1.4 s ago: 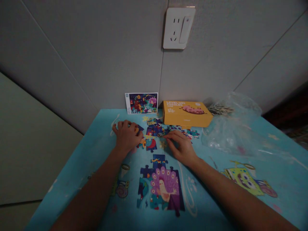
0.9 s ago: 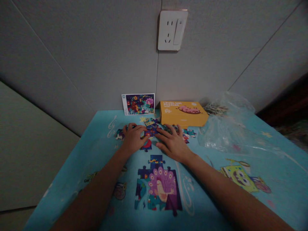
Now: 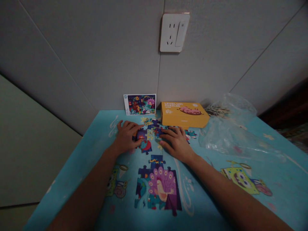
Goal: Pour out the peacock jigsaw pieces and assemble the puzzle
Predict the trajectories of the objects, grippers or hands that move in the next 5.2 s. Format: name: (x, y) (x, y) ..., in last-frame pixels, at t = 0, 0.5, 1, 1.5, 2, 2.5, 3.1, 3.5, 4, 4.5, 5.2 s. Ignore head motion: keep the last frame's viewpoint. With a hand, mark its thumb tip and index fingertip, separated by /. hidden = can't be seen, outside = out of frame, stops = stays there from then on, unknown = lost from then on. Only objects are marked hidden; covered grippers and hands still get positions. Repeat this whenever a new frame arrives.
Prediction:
left hand: (141, 139)/(143, 126) (148, 129)/(150, 120) (154, 129)/(157, 124) (136, 138)/(147, 130) (146, 130)/(149, 123) (150, 132)/(151, 123) (130, 135)/(133, 129) (143, 144)/(141, 133) (152, 137)/(154, 126) (159, 139)/(160, 130) (137, 135)/(144, 130)
right hand: (161, 142)/(160, 137) (161, 142)/(160, 137) (162, 142)/(160, 138) (161, 141)/(160, 139) (162, 142)/(160, 139) (163, 142)/(161, 139) (163, 141)/(161, 139) (163, 141)/(160, 139) (165, 140)/(162, 130) (168, 139)/(165, 130) (169, 138)/(165, 130)

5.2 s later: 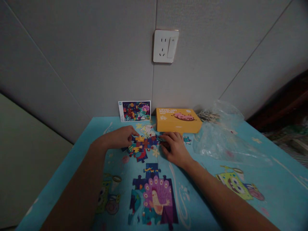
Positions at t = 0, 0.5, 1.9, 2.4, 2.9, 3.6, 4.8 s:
teal and green patterned jigsaw piece: hidden (161, 140) (156, 144) (155, 142) (155, 142) (155, 142) hidden
left hand: (131, 143)/(139, 137) (153, 148)/(155, 138) (149, 148)/(150, 142) (145, 143)/(148, 143) (141, 138)/(144, 138) (146, 148)/(150, 144) (147, 148)/(149, 137)
right hand: (163, 145)/(160, 137) (165, 144)/(162, 136) (158, 149)/(159, 147) (174, 136)/(173, 146) (164, 146)/(164, 137) (163, 149)/(162, 139) (164, 150)/(163, 142)

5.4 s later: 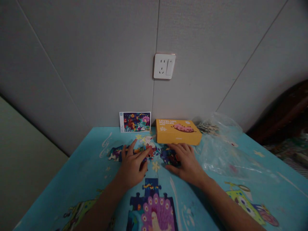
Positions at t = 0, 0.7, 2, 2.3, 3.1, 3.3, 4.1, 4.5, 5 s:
dark blue jigsaw piece with orange streak: hidden hidden hidden (171, 157) (174, 161) (173, 160) (172, 163) (162, 162) hidden
left hand: (145, 162)/(152, 149) (151, 166)/(157, 153) (143, 155)/(141, 145) (146, 166)/(150, 149) (142, 152)/(143, 145) (140, 151)/(139, 144) (139, 151)/(140, 144) (154, 164)/(155, 149) (139, 153)/(141, 151)
right hand: (167, 166)/(167, 146) (170, 160)/(166, 149) (164, 165)/(164, 149) (168, 161)/(165, 147) (179, 153)/(175, 145) (173, 161)/(172, 149) (173, 157)/(170, 156) (167, 159)/(167, 159) (173, 155)/(173, 148)

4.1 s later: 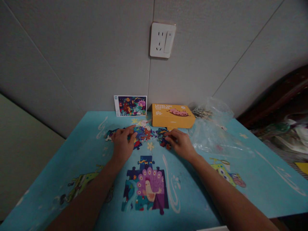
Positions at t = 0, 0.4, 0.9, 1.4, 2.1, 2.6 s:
dark blue jigsaw piece with orange streak: (166, 142) (156, 142) hidden hidden hidden (146, 136)
left hand: (135, 133)/(135, 126) (149, 144)/(149, 130) (135, 135)/(136, 133) (142, 139)/(145, 130) (140, 137)/(142, 128) (141, 139)/(146, 134)
right hand: (167, 137)/(164, 137) (161, 139)/(160, 139) (167, 136)/(167, 131) (162, 139)/(164, 131) (164, 140)/(163, 130) (160, 144)/(158, 132)

